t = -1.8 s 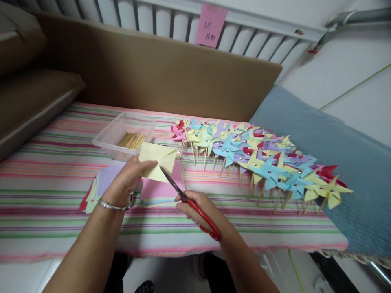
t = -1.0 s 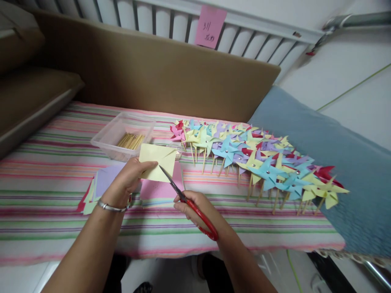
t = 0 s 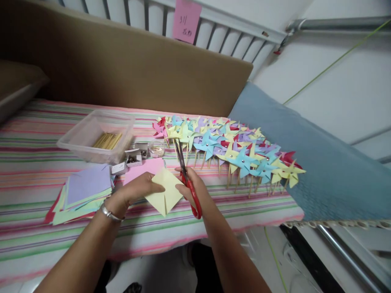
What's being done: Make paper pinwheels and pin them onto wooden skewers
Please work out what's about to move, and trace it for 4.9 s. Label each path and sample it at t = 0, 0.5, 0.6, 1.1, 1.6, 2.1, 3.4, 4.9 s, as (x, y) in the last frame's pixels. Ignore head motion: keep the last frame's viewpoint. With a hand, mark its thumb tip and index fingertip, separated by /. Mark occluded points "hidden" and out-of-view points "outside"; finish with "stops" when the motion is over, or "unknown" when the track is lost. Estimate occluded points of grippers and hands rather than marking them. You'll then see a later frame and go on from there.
yellow paper square (pinwheel): (165, 191) (166, 173) (163, 172) (134, 161) (135, 161) (137, 162) (132, 158) (156, 170)
red-handled scissors: (186, 177) (192, 170) (188, 172) (172, 194) (169, 196) (168, 196) (181, 190) (193, 192)
left hand: (166, 189)/(168, 188) (170, 173)/(171, 169) (166, 170)/(166, 165) (138, 161)/(138, 154) (139, 161)/(139, 154) (140, 161)/(140, 153) (135, 159)/(132, 152) (159, 169)/(158, 166)
right hand: (177, 186)/(176, 170) (179, 173)/(184, 165) (176, 174)/(181, 165) (161, 199)/(161, 194) (158, 202)/(160, 203) (157, 202)/(159, 203) (184, 197)/(176, 188) (169, 171)/(169, 164)

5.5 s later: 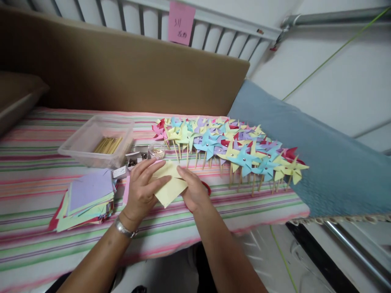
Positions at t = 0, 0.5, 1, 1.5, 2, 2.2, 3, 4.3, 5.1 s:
yellow paper square (pinwheel): (170, 183) (186, 164) (160, 163) (155, 164) (158, 167) (155, 171) (161, 172) (164, 174) (170, 180)
left hand: (165, 181)/(171, 178) (166, 178)/(170, 166) (159, 170)/(163, 164) (153, 168)/(155, 160) (151, 167)/(158, 163) (153, 169)/(157, 165) (163, 175)/(162, 170) (168, 177)/(165, 172) (172, 183)/(171, 177)
right hand: (179, 165)/(171, 169) (191, 163)/(189, 161) (166, 176)/(160, 163) (177, 184)/(163, 169) (168, 180)/(163, 180) (161, 185)/(155, 186) (165, 183)/(165, 187) (167, 180)/(168, 181) (172, 182)/(172, 171)

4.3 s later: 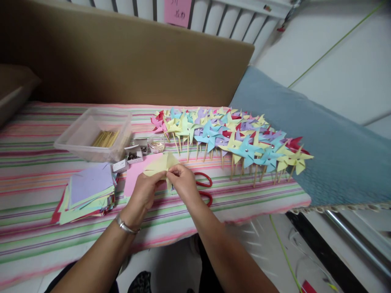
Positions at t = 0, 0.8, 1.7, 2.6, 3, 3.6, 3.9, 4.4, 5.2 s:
yellow paper square (pinwheel): (164, 166) (170, 172) (149, 163) (164, 168) (164, 169) (163, 170) (170, 179) (174, 186) (173, 173)
left hand: (168, 170)/(165, 165) (172, 175)/(172, 169) (153, 166)/(152, 161) (166, 174)/(165, 172) (167, 175)/(167, 172) (168, 176)/(167, 172) (168, 185)/(168, 184) (172, 191)/(175, 190) (176, 173)/(176, 170)
right hand: (168, 172)/(168, 174) (172, 174)/(172, 163) (167, 177)/(160, 176) (167, 174)/(167, 174) (167, 174)/(166, 173) (170, 172)/(171, 169) (174, 175)/(175, 160) (175, 188)/(167, 168) (173, 170)/(179, 154)

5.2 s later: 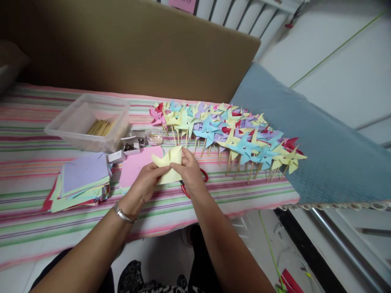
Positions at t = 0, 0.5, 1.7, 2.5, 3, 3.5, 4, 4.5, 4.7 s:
yellow paper square (pinwheel): (170, 166) (158, 162) (161, 165) (163, 168) (170, 180) (169, 165) (156, 163) (144, 158) (141, 157)
left hand: (173, 166)/(174, 163) (160, 161)/(159, 159) (164, 168)/(164, 164) (163, 172)/(162, 171) (169, 184)/(171, 185) (169, 165)/(168, 163) (159, 162)/(160, 162) (146, 158)/(139, 161) (144, 157)/(131, 162)
right hand: (171, 163)/(177, 148) (173, 159)/(176, 148) (165, 167)/(165, 168) (168, 169)/(170, 154) (174, 181)/(162, 163) (171, 163)/(173, 150) (158, 160)/(162, 150) (157, 166)/(159, 147) (160, 167)/(154, 154)

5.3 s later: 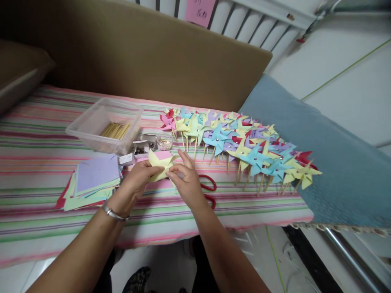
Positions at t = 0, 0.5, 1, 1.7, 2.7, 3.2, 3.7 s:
yellow paper square (pinwheel): (161, 165) (163, 168) (164, 169) (160, 160) (65, 125) (51, 123) (38, 121)
left hand: (167, 168)/(167, 165) (169, 170)/(168, 167) (170, 171)/(170, 168) (163, 161)/(164, 160) (78, 127)/(73, 135) unknown
right hand: (168, 173)/(167, 174) (170, 173)/(169, 175) (171, 173)/(172, 177) (177, 165)/(175, 162) (170, 158)/(170, 158) (157, 139)/(160, 136) (154, 138)/(158, 134)

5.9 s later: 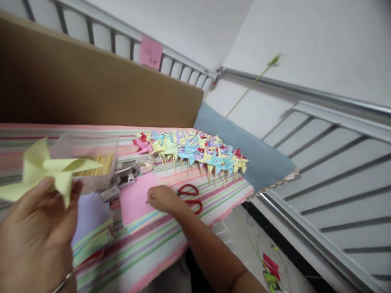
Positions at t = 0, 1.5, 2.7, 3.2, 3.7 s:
yellow paper square (pinwheel): hidden (108, 172) (110, 172) (141, 182) (156, 183)
right hand: (149, 203)/(149, 204) (155, 203)/(148, 206) (158, 205)/(155, 210) (165, 186)/(165, 188) (165, 186)/(163, 187)

